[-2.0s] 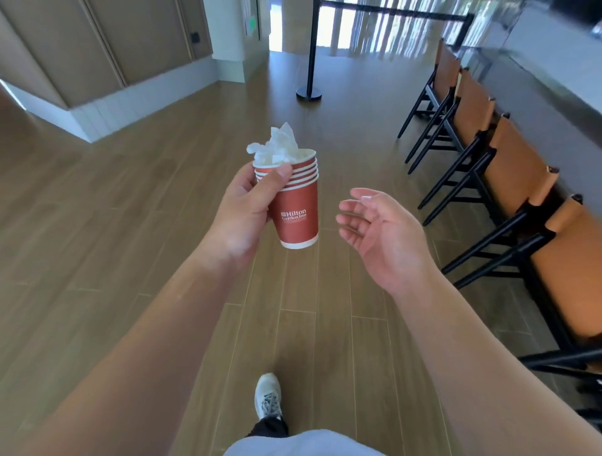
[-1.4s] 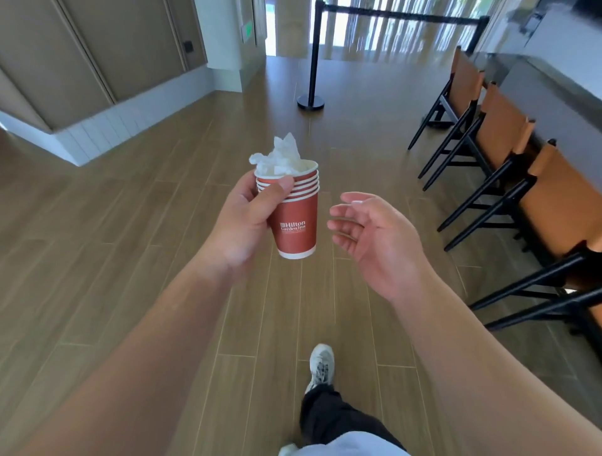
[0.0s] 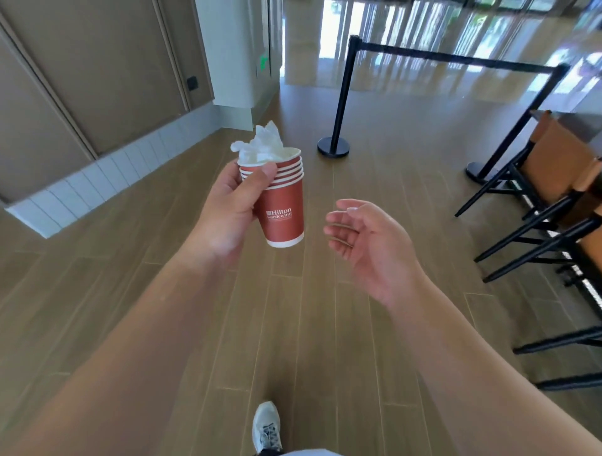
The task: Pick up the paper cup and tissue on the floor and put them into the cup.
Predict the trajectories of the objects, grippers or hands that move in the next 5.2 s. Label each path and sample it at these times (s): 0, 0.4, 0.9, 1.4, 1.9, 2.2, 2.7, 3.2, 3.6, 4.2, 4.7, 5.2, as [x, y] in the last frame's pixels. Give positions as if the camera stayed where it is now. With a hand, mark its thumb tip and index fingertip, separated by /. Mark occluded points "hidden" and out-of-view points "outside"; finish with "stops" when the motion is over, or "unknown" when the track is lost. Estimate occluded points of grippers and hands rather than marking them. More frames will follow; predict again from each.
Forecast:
stack of red paper cups with tissue: [277, 196] [263, 120] [283, 74] [283, 34] [250, 13] [244, 7] [263, 3] outside outside outside outside outside
left hand: [271, 169]/[272, 160] [256, 89]/[261, 96] [281, 53]/[281, 58] [284, 16]/[282, 22] outside/[249, 3] outside outside outside outside outside outside outside
right hand: [347, 213]/[337, 205] [306, 139]/[298, 135] [312, 74]/[307, 71] [316, 39]/[312, 36] [274, 17]/[271, 16] [267, 12]/[265, 13] [282, 9]/[279, 11] outside outside outside outside outside

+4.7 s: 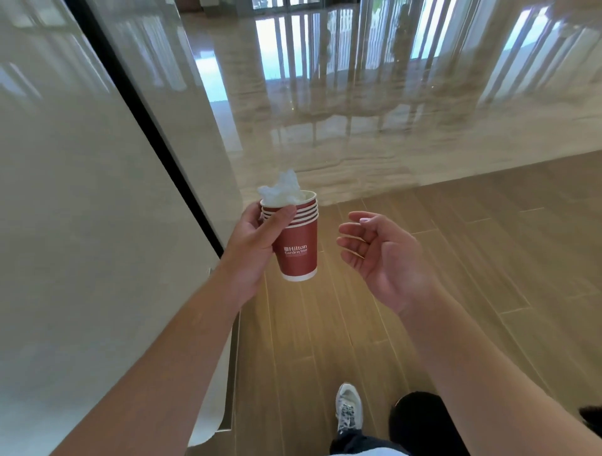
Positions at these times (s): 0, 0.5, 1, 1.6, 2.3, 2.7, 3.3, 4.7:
stack of red paper cups with tissue: [293, 234] [315, 134] [280, 89] [262, 54] [279, 18] [256, 16] [227, 1] outside
left hand: [293, 208]/[287, 197] [316, 111]/[310, 113] [279, 75]/[278, 76] [260, 42]/[260, 42] [276, 7]/[276, 8] [254, 5]/[253, 9] outside outside
right hand: [359, 225]/[347, 217] [359, 129]/[351, 124] [313, 78]/[307, 76] [290, 45]/[285, 43] [303, 9]/[300, 10] [280, 11]/[277, 9] outside outside

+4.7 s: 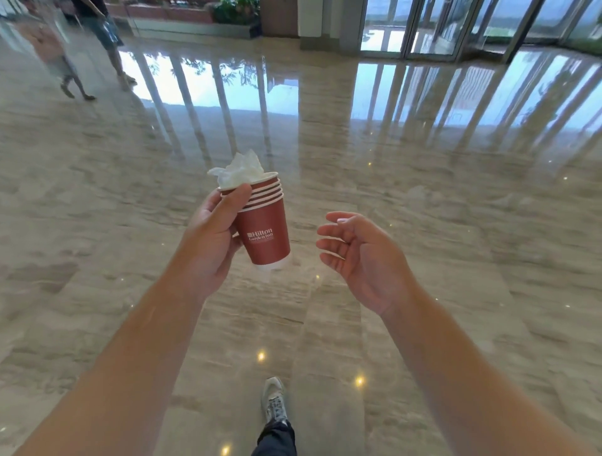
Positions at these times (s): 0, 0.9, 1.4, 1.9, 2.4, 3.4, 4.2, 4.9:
stack of red paper cups with tissue: [259, 219] [219, 107] [236, 92] [220, 93] [176, 82] [183, 56] [174, 43] [165, 33]
left hand: [248, 188]/[253, 180] [216, 85]/[218, 91] [234, 74]/[233, 83] [216, 76]/[216, 87] [170, 66]/[175, 77] [180, 42]/[182, 52] [170, 31]/[174, 40] [161, 22]/[166, 31]
right hand: [336, 228]/[326, 218] [257, 100]/[250, 96] [261, 81]/[256, 81] [242, 82]/[238, 81] [198, 70]/[194, 70] [202, 47]/[199, 47] [186, 33]/[185, 34] [177, 24]/[175, 25]

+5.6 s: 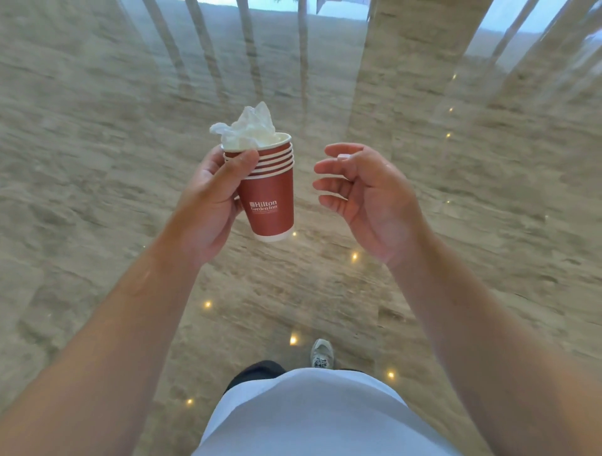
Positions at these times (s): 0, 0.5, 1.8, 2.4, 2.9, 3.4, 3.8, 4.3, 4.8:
stack of red paper cups with tissue: [263, 185] [225, 68] outside outside outside outside outside outside outside
left hand: [258, 156]/[262, 142] [213, 34]/[227, 45] outside outside outside outside outside outside outside
right hand: [338, 165]/[325, 152] [280, 56]/[271, 49] outside outside outside outside outside outside outside

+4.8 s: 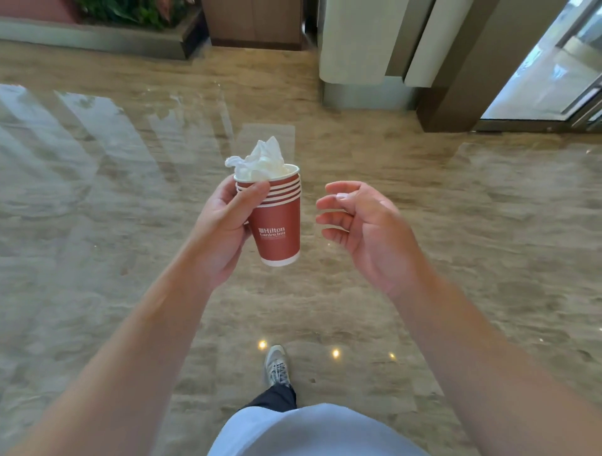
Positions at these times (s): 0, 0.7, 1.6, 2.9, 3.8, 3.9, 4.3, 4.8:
stack of red paper cups with tissue: [271, 212] [251, 58] outside outside outside outside outside outside
left hand: [266, 186]/[273, 172] [248, 41]/[254, 44] outside outside outside outside outside outside
right hand: [337, 200]/[327, 189] [298, 61]/[291, 56] outside outside outside outside outside outside

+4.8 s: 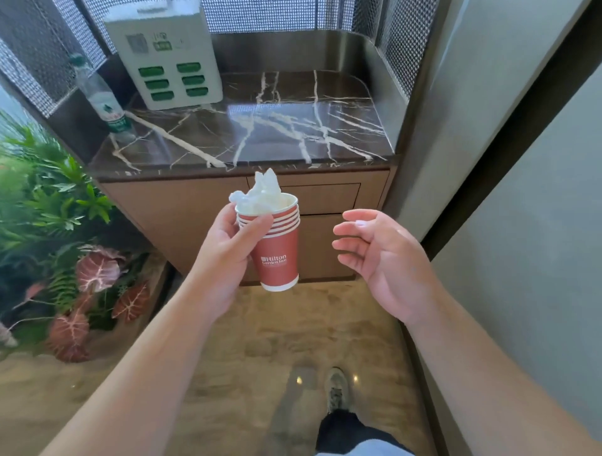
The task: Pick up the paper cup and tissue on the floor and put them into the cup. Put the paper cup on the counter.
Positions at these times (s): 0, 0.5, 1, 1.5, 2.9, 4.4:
stack of red paper cups with tissue: [272, 240] [328, 98] [317, 59] [315, 50] [332, 44] hidden
left hand: [270, 217]/[267, 198] [330, 93]/[316, 85] [323, 65]/[313, 60] [326, 64]/[315, 56] [411, 78]/[422, 78] unknown
right hand: [358, 229]/[344, 217] [377, 96]/[363, 95] [353, 72]/[346, 72] [342, 61]/[338, 62] [448, 101]/[447, 93] unknown

